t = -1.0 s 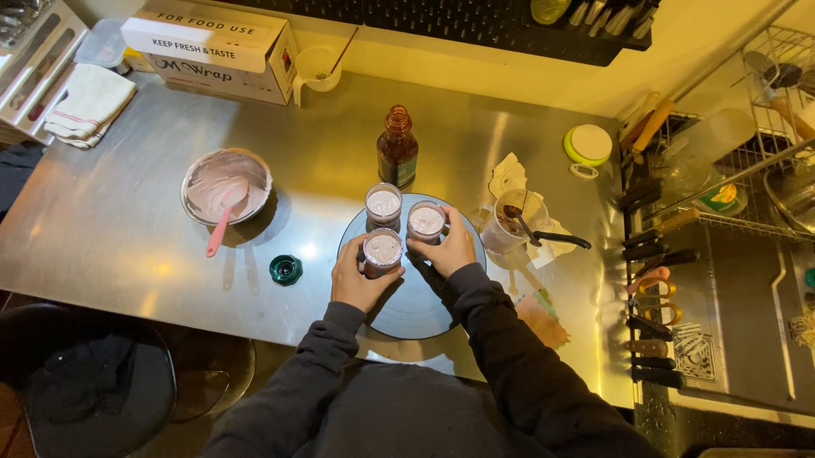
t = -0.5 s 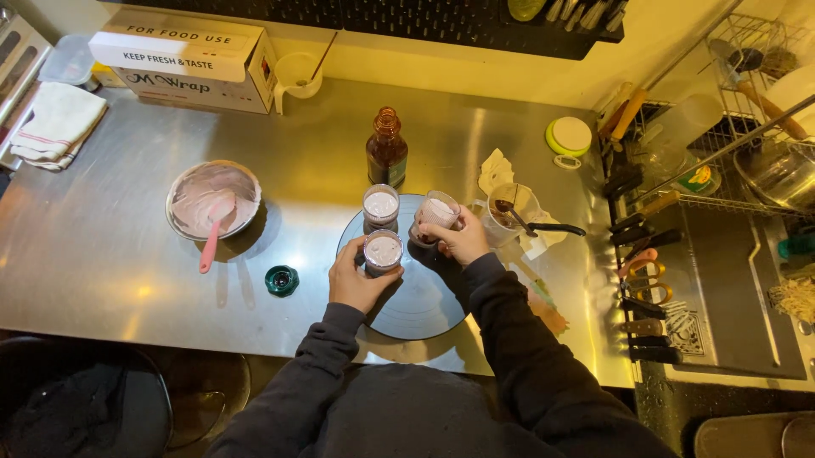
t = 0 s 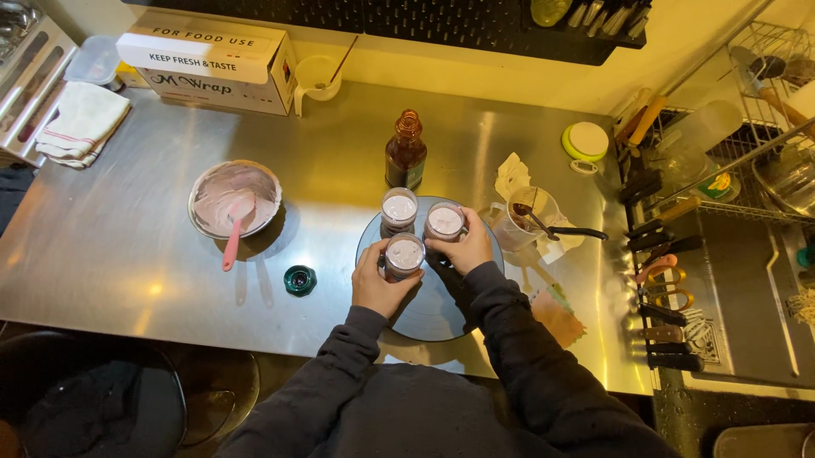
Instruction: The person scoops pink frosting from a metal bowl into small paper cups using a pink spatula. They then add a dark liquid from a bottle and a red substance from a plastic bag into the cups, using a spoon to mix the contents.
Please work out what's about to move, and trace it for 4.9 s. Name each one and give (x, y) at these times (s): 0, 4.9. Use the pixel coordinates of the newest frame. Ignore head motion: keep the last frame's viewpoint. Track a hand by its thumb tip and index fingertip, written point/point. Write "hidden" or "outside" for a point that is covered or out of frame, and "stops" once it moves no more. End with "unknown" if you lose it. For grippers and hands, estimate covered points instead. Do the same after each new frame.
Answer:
small clear cup of pink cream: (443, 224) (497, 236)
small clear cup of pink cream: (404, 257) (465, 263)
left hand: (422, 273)/(394, 242) (616, 341)/(596, 321)
right hand: (422, 241)/(448, 208) outside

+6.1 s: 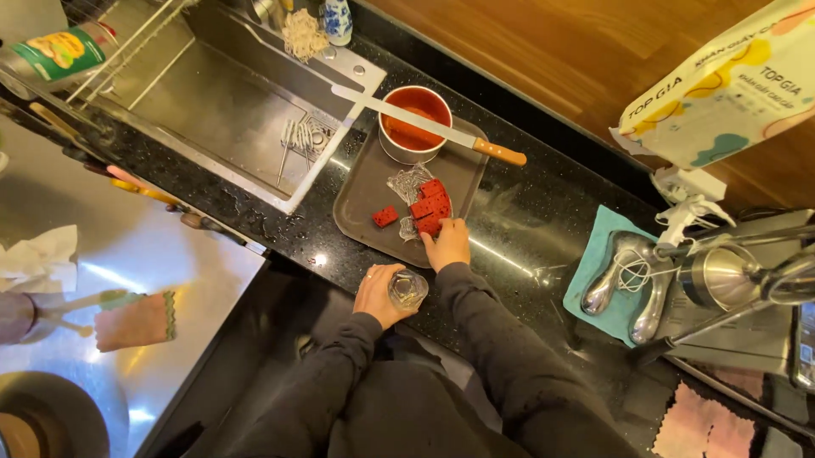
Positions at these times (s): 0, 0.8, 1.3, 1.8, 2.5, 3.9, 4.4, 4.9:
red cake piece: (429, 225) (408, 278) (411, 277) (411, 276) (409, 276) hidden hidden hidden
red cake piece: (385, 216) (385, 216) (385, 216) (391, 215) (426, 267) (439, 269) (417, 285) (415, 282)
left hand: (417, 311)/(405, 268) (391, 301)/(371, 246) (372, 247)/(375, 223) (389, 231)/(384, 208) (421, 288)/(418, 260) (414, 284)/(405, 263) (401, 274)/(403, 269) (399, 272)/(400, 270)
right hand: (422, 234)/(441, 223) (416, 288)/(418, 275) (415, 291)/(413, 286) (413, 293)/(413, 283) (422, 270)/(430, 255) (435, 276)/(446, 259) (416, 295)/(424, 286) (415, 298)/(419, 295)

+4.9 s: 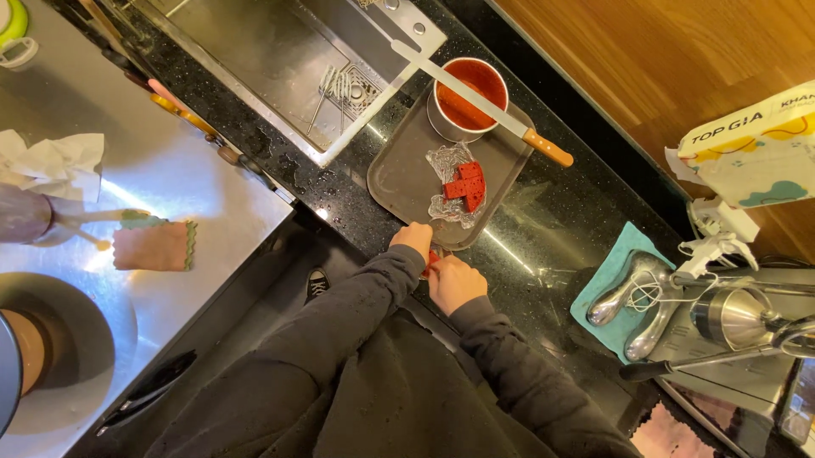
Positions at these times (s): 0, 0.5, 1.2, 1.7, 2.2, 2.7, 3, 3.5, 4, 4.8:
faceted clear glass: (433, 262) (436, 262) (433, 256) (430, 257) (81, 346) outside outside stops
left hand: (418, 247)/(419, 245) (422, 252)/(422, 244) (428, 246)/(423, 235) (434, 277)/(434, 237) (107, 346)/outside outside outside outside outside outside
right hand: (430, 275)/(434, 273) (427, 292)/(431, 278) (431, 292)/(429, 271) (470, 271)/(472, 250) (289, 266)/(269, 258) (10, 381)/outside (31, 347)/outside (98, 316)/(83, 303) (68, 314)/(52, 311) (22, 329)/outside

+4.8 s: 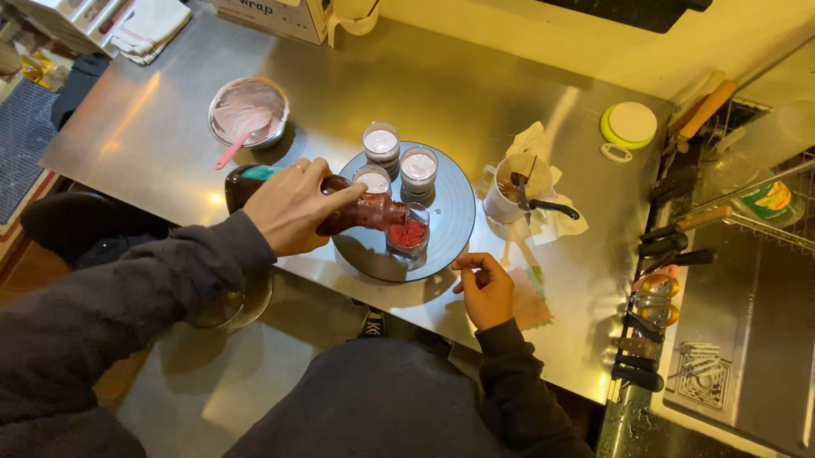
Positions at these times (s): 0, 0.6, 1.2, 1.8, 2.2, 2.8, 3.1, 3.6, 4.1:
bottle of dark syrup: (318, 204) (318, 204) (319, 203) (319, 206) (332, 216) (336, 226) (338, 224) (260, 120) (340, 75)
left hand: (324, 222)/(361, 184) (319, 226)/(367, 190) (322, 227)/(366, 192) (324, 230)/(364, 191) (336, 240)/(372, 195) (343, 249)/(357, 199) (342, 248)/(353, 196) (293, 138)/(242, 77) (364, 90)/(333, 57)
right hand: (465, 270)/(459, 262) (479, 286)/(472, 279) (481, 290)/(474, 282) (479, 291)/(472, 283) (477, 293)/(471, 285) (470, 291)/(463, 283) (468, 288)/(461, 281) (473, 286)/(465, 278) (469, 301)/(468, 293)

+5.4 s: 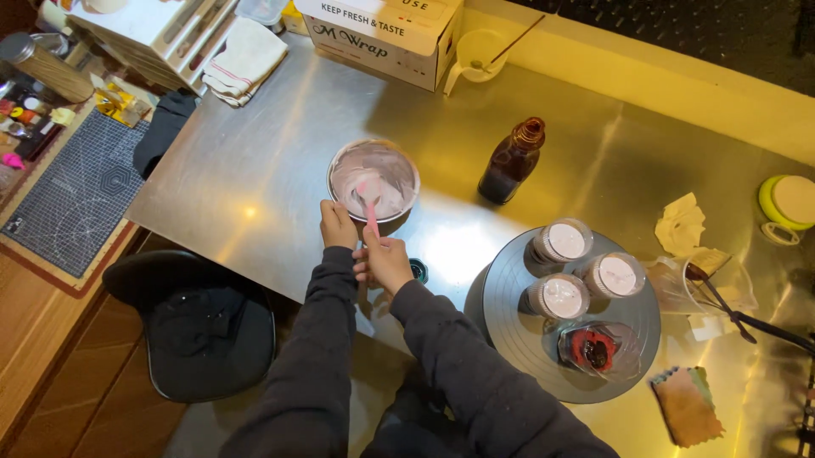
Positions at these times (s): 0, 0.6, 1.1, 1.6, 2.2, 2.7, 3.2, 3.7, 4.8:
metal bowl of pink frosting: (373, 182) (417, 225) (554, 265) (615, 297) (665, 304) (679, 309) (653, 300) (654, 296) (579, 254)
pink spatula: (371, 210) (455, 241) (608, 272) (637, 341) (780, 307) (715, 323) (667, 336) (662, 348) (689, 321)
left hand: (334, 202)/(338, 211) (341, 237)/(346, 252) (475, 290)/(469, 294) (572, 308)/(556, 307) (642, 335)/(615, 337) (669, 370)/(633, 366) (626, 367)/(594, 368) (639, 371)/(607, 373) (554, 307)/(546, 318)
right hand: (360, 228)/(370, 245) (533, 293)/(552, 288) (727, 322)/(738, 321) (765, 389)/(794, 390) outside (809, 403)/outside (765, 421)/(784, 440) (778, 435)/outside outside

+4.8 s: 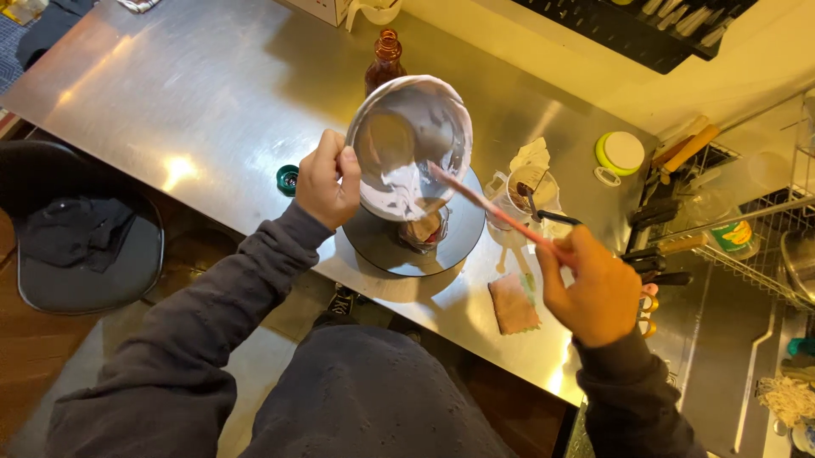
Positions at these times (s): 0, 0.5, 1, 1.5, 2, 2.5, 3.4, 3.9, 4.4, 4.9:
faceted clear glass: (424, 228) (424, 228) (424, 228) (428, 226) (510, 266) (537, 303) (530, 306) (535, 304) (533, 301) (534, 307)
metal bowl of pink frosting: (409, 148) (329, 138) (243, 144) (228, 107) stops
pink spatula: (490, 209) (336, 151) (242, 129) stops
left hand: (345, 149)/(345, 164) (253, 141)/(265, 161) (196, 161)/(202, 163) (185, 131)/(201, 144) (213, 198)/(223, 207) (372, 219)/(375, 228) (489, 283)/(480, 293) (484, 284)/(475, 294) (490, 287)/(477, 297) (491, 295)/(477, 301)
right hand: (541, 247)/(564, 257) (349, 153)/(351, 145) (228, 200)/(254, 146) (398, 237)/(461, 219) (486, 261)/(532, 255) (517, 298)/(554, 296) (500, 305)/(545, 299) (499, 294)/(555, 295) (504, 300)/(549, 291) (504, 307)/(544, 299)

